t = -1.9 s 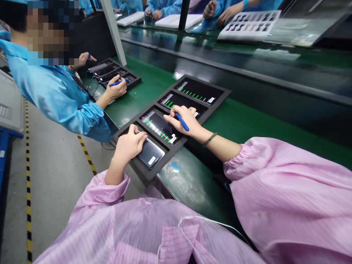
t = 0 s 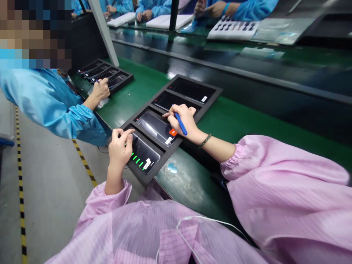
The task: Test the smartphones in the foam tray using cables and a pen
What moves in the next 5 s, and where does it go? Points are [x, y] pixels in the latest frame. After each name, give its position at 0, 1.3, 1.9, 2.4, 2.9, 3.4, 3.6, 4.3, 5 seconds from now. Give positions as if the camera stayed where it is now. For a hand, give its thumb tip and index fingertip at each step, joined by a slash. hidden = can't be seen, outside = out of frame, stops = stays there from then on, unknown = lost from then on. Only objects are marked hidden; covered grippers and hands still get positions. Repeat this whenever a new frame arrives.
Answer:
blue pen: [180, 124] [181, 103] [181, 101] [208, 95] [194, 96] [196, 81] [195, 80] [176, 136] [167, 127]
right hand: [169, 118]/[171, 119] [180, 100]/[178, 98] [177, 100]/[178, 100] [201, 91]/[202, 90] [189, 91]/[186, 90] [195, 80]/[196, 80] [194, 83]/[195, 81] [166, 134]/[160, 133] [162, 124]/[163, 121]

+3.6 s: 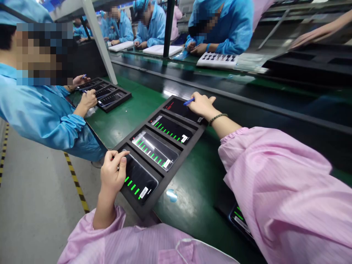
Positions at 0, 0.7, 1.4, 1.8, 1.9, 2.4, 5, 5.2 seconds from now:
blue pen: [189, 102] [172, 158] [163, 148] [193, 106] [202, 100] [191, 104] hidden hidden
left hand: [123, 157]/[128, 153] [122, 157]/[127, 153] [122, 157]/[127, 153] [122, 158]/[127, 154] [121, 158]/[127, 153] [121, 158]/[127, 153] outside unknown
right hand: [188, 104]/[188, 103] [163, 156]/[156, 154] [158, 145]/[159, 142] [189, 106]/[189, 104] [197, 103]/[196, 101] [190, 106]/[189, 105] unknown

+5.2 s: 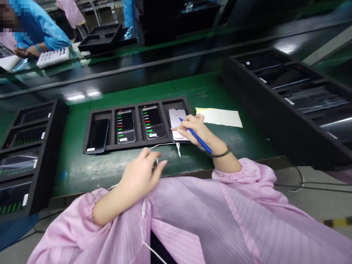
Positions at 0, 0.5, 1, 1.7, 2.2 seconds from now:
blue pen: [196, 136] [217, 145] [203, 142] [153, 152] [142, 153]
white earphone cable: [159, 147] [147, 157] [149, 157] [138, 163] [126, 161]
left hand: [161, 161]/[160, 157] [180, 144]/[174, 152] [182, 151]/[181, 159] [104, 158]/[104, 167] [100, 147]/[98, 157]
right hand: [179, 129]/[185, 134] [198, 137]/[193, 139] [184, 141]/[196, 140] [145, 148]/[148, 151] [141, 148]/[137, 148]

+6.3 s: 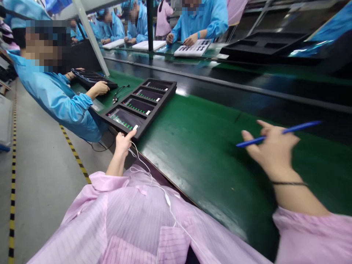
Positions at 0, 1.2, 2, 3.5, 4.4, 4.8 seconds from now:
blue pen: [278, 133] [312, 194] [305, 192] [217, 165] [223, 161] [216, 168]
white earphone cable: [147, 170] [152, 175] [187, 192] [166, 169] [166, 168] [169, 167]
black foam tray of four phones: [142, 104] [197, 142] [229, 157] stops
smartphone with white label: [125, 120] [149, 135] [173, 132] stops
left hand: [137, 128]/[124, 134] [132, 147]/[127, 147] [192, 159]/[175, 159] [157, 129]/[150, 140] [164, 131]/[158, 141] [162, 134]/[157, 143]
right hand: [243, 131]/[261, 133] [282, 162]/[310, 187] [250, 171]/[292, 175] [200, 158]/[202, 156] [204, 154]/[209, 152] [197, 160]/[199, 162]

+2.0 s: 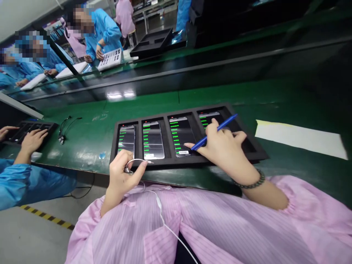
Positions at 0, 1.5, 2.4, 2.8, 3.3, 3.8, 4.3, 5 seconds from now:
blue pen: [215, 132] [168, 147] [170, 141] [168, 150] [191, 141] [187, 141] [170, 147] [221, 143]
white earphone cable: [151, 191] [136, 178] [138, 176] [138, 175] [137, 177] [137, 180] stops
left hand: [143, 159]/[130, 170] [110, 150]/[112, 162] [119, 146]/[121, 156] [117, 151]/[120, 160] [113, 148]/[116, 159] [111, 150]/[114, 161] [114, 151]/[120, 156] [114, 151]/[120, 155]
right hand: [187, 138]/[206, 125] [155, 150]/[158, 146] [156, 145]/[161, 140] [153, 154]/[158, 153] [172, 140]/[181, 148] [171, 142]/[177, 147] [158, 148]/[165, 152] [205, 144]/[200, 146]

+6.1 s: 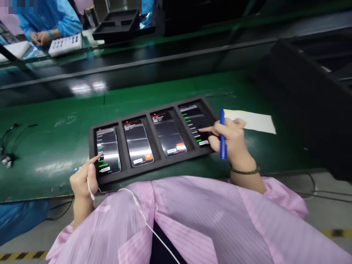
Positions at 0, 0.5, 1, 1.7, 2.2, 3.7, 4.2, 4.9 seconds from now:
blue pen: [223, 134] [226, 135] [221, 135] [102, 167] [92, 173] [113, 149] [126, 151] [118, 132]
white earphone cable: [131, 193] [132, 193] [135, 192] [117, 204] [109, 211] [117, 197] [118, 203] [121, 204]
smartphone with white label: [108, 150] [108, 150] [108, 150] [100, 147] [89, 155] [102, 154] [110, 160] [115, 155]
left hand: [91, 166]/[101, 163] [90, 166]/[101, 167] [90, 165]/[95, 172] [81, 181]/[76, 193] [93, 182]/[91, 191] [81, 189]/[82, 179] [90, 199]/[93, 176] [111, 196]/[114, 205]
right hand: [210, 135]/[214, 139] [213, 134]/[215, 141] [204, 136]/[205, 145] [96, 179]/[99, 174] [80, 191]/[87, 186] [109, 153]/[117, 158] [120, 174]/[118, 162] [106, 139]/[120, 137]

